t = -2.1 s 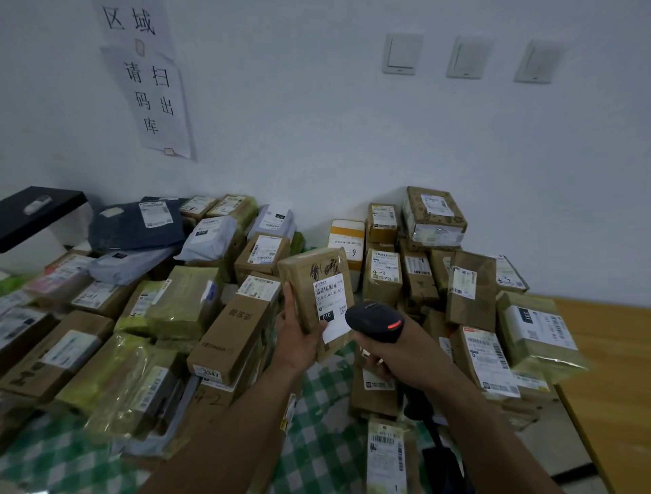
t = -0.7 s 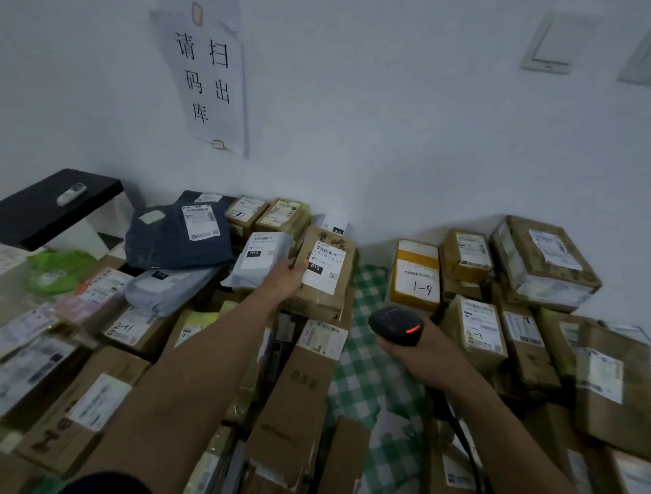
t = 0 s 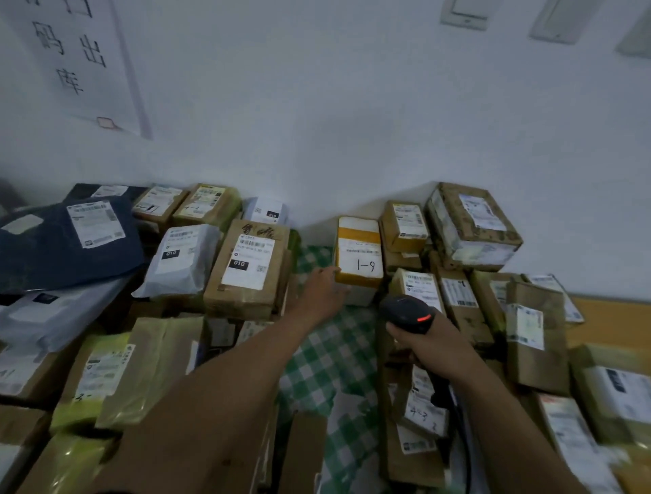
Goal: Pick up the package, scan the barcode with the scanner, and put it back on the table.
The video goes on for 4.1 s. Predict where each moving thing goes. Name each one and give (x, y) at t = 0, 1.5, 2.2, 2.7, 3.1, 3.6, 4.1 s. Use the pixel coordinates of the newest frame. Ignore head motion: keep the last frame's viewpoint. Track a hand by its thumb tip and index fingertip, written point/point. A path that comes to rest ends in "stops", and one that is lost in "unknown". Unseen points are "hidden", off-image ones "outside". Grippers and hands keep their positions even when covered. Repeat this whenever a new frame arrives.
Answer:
black barcode scanner: (408, 315) (415, 302) (444, 358) (454, 397) (454, 393) (433, 318) (419, 296)
white box with yellow tape marked 1-9: (359, 255) (349, 252) (360, 279) (358, 297) (354, 296) (342, 282) (343, 268)
left hand: (348, 287)/(340, 270) (349, 281)/(332, 263) (362, 328)/(329, 297) (361, 352)/(330, 319) (357, 349)/(328, 316) (345, 308)/(322, 286) (366, 292)/(337, 269)
right hand: (390, 326)/(391, 315) (398, 306)/(403, 297) (419, 370)/(423, 366) (428, 410)/(430, 389) (430, 405)/(430, 392) (413, 328)/(417, 322) (403, 303)/(406, 299)

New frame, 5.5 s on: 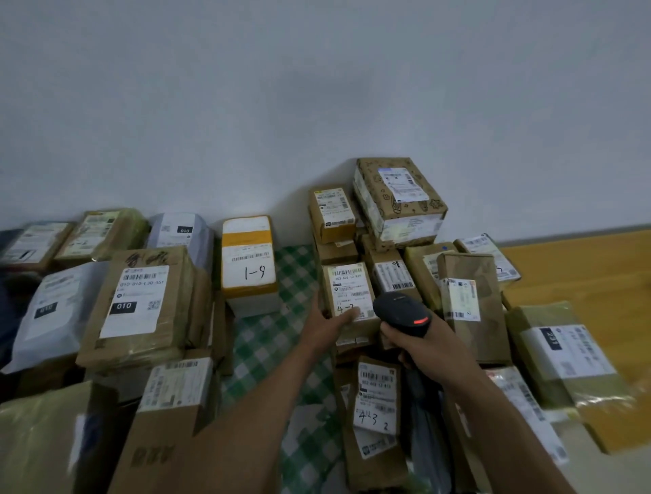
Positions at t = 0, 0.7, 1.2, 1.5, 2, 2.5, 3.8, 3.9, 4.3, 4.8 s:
black barcode scanner: (403, 314) (410, 364) (423, 433) (427, 454) (436, 465) outside outside outside outside outside
small taped box marked 4-3: (349, 293) (335, 330) (310, 323) (307, 322) (315, 334) outside outside outside outside outside
small brown box marked 4-3 2: (377, 397) (377, 397) (377, 397) (377, 397) (377, 397) (377, 397) (377, 397) (377, 397) (377, 397) (386, 424)
left hand: (361, 311)/(326, 287) (346, 377)/(297, 328) (327, 367)/(264, 317) (326, 367)/(262, 316) (330, 380)/(266, 327) outside outside outside (371, 477)/(357, 436) (389, 465)/(357, 404)
right hand: (383, 325)/(386, 317) (382, 384)/(391, 352) (393, 456)/(401, 428) (396, 473)/(406, 453) (404, 481)/(412, 459) outside outside outside outside outside

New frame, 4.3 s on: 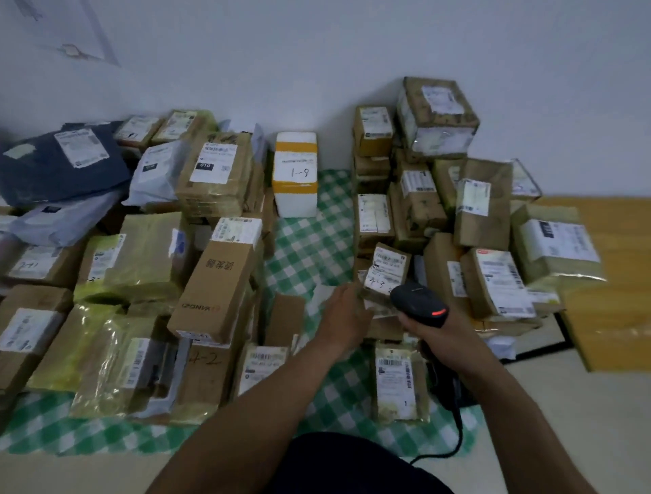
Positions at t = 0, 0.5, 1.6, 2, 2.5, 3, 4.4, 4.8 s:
black barcode scanner: (419, 306) (464, 324) (399, 280) (395, 275) (382, 274) (280, 316) (453, 378) (454, 385)
small brown box marked 4-3 2: (387, 272) (392, 287) (332, 250) (334, 247) (322, 253) (180, 385) (194, 383) (194, 383)
left hand: (372, 307)/(366, 283) (389, 311)/(370, 273) (344, 276)/(307, 243) (345, 274)/(307, 240) (335, 274)/(300, 242) (165, 410)/(152, 384) (412, 407)/(395, 377) (408, 429)/(388, 383)
right hand: (397, 316)/(404, 304) (438, 329)/(446, 331) (377, 291)/(382, 282) (372, 285)/(380, 272) (358, 287)/(367, 269) (257, 342)/(267, 309) (431, 384)/(434, 383) (433, 389)/(438, 380)

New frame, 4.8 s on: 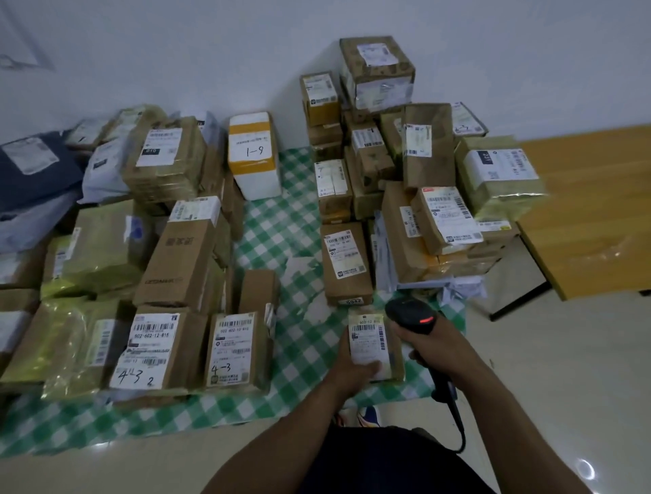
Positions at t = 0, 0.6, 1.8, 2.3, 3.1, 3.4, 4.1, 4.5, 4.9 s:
black barcode scanner: (411, 316) (393, 279) (358, 256) (348, 259) (352, 250) (381, 255) (393, 269) (375, 259) (362, 251)
small yellow-taped box marked 1: (372, 346) (354, 301) (304, 238) (265, 262) (247, 272) stops
plain brown box with white label: (346, 262) (346, 262) (346, 262) (346, 262) (346, 262) (343, 247) (348, 265) (327, 253) (305, 237)
left hand: (382, 372)/(361, 334) (357, 322)/(330, 287) (321, 269)/(271, 220) (267, 271)/(252, 240) (284, 282)/(255, 248) (339, 268)/(321, 255) (360, 311)/(332, 277) (353, 302)/(304, 259) (310, 264)/(274, 232)
right hand: (391, 323)/(396, 315) (371, 288)/(375, 281) (337, 270)/(338, 264) (328, 273)/(329, 254) (336, 264)/(337, 254) (361, 264)/(366, 256) (375, 281)/(381, 275) (354, 272)/(362, 254) (342, 266)/(346, 249)

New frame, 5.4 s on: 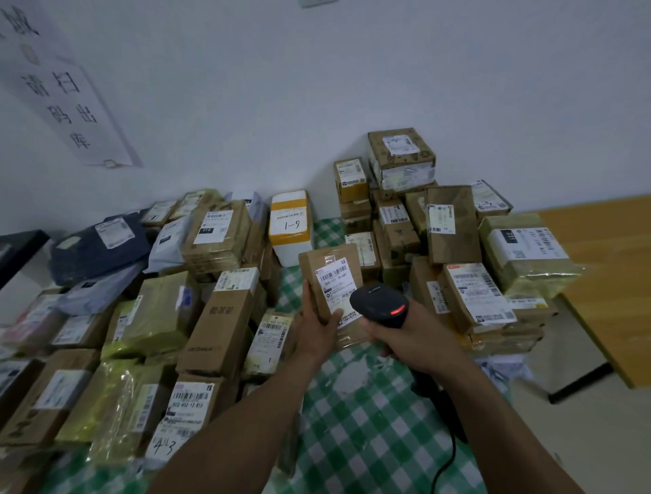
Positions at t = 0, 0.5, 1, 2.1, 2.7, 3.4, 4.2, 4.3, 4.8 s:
black barcode scanner: (379, 306) (378, 302) (370, 285) (358, 283) (383, 269) (397, 274) (382, 289) (378, 288) (366, 283)
plain brown box with white label: (337, 290) (337, 289) (307, 250) (294, 282) stops
small taped box with large white label: (362, 252) (362, 252) (362, 252) (362, 252) (360, 250) (353, 263) (339, 290) (336, 285) (327, 276)
left hand: (345, 306)/(305, 277) (342, 309)/(307, 279) (311, 267)/(277, 244) (318, 285)/(311, 278) (359, 256)/(349, 258) (360, 288)/(333, 263) (343, 303)/(313, 271) (342, 296)/(312, 266) (331, 290)/(299, 267)
right hand: (363, 320)/(366, 315) (366, 319)/(363, 304) (354, 298)/(353, 286) (344, 290)/(350, 284) (367, 278)/(373, 271) (379, 283)/(386, 276) (362, 300)/(373, 278) (359, 301)/(367, 281) (349, 294)/(350, 285)

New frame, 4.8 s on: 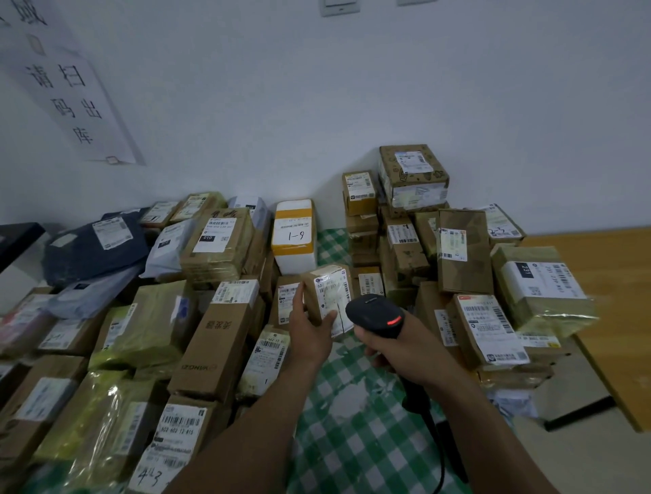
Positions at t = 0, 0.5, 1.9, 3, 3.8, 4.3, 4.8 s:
black barcode scanner: (375, 316) (372, 314) (365, 300) (399, 301) (403, 305) (401, 303) (403, 284)
small taped box with large white label: (332, 299) (329, 298) (287, 296) (283, 305) stops
small brown box with orange tape: (369, 282) (369, 282) (369, 282) (366, 284) (372, 301) (363, 299) (357, 284)
left hand: (334, 313)/(302, 286) (331, 313)/(303, 284) (304, 303)/(298, 301) (379, 309)/(362, 296) (380, 327)/(359, 309) (355, 330)/(357, 319) (347, 309)/(347, 294)
right hand: (357, 326)/(358, 316) (352, 325)/(355, 312) (348, 307)/(353, 297) (382, 307)/(388, 304) (386, 314)/(390, 306) (384, 310)/(390, 302) (381, 286)/(397, 274)

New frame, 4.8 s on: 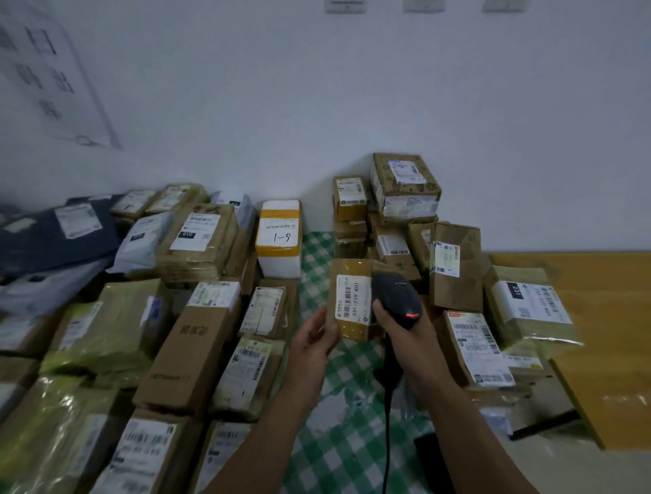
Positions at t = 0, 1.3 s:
black barcode scanner: (397, 299) (372, 317)
small brown box with orange tape: (353, 299) (313, 290)
left hand: (335, 321)/(335, 305) (304, 303)/(287, 265)
right hand: (375, 301)/(391, 288) (351, 341)/(359, 306)

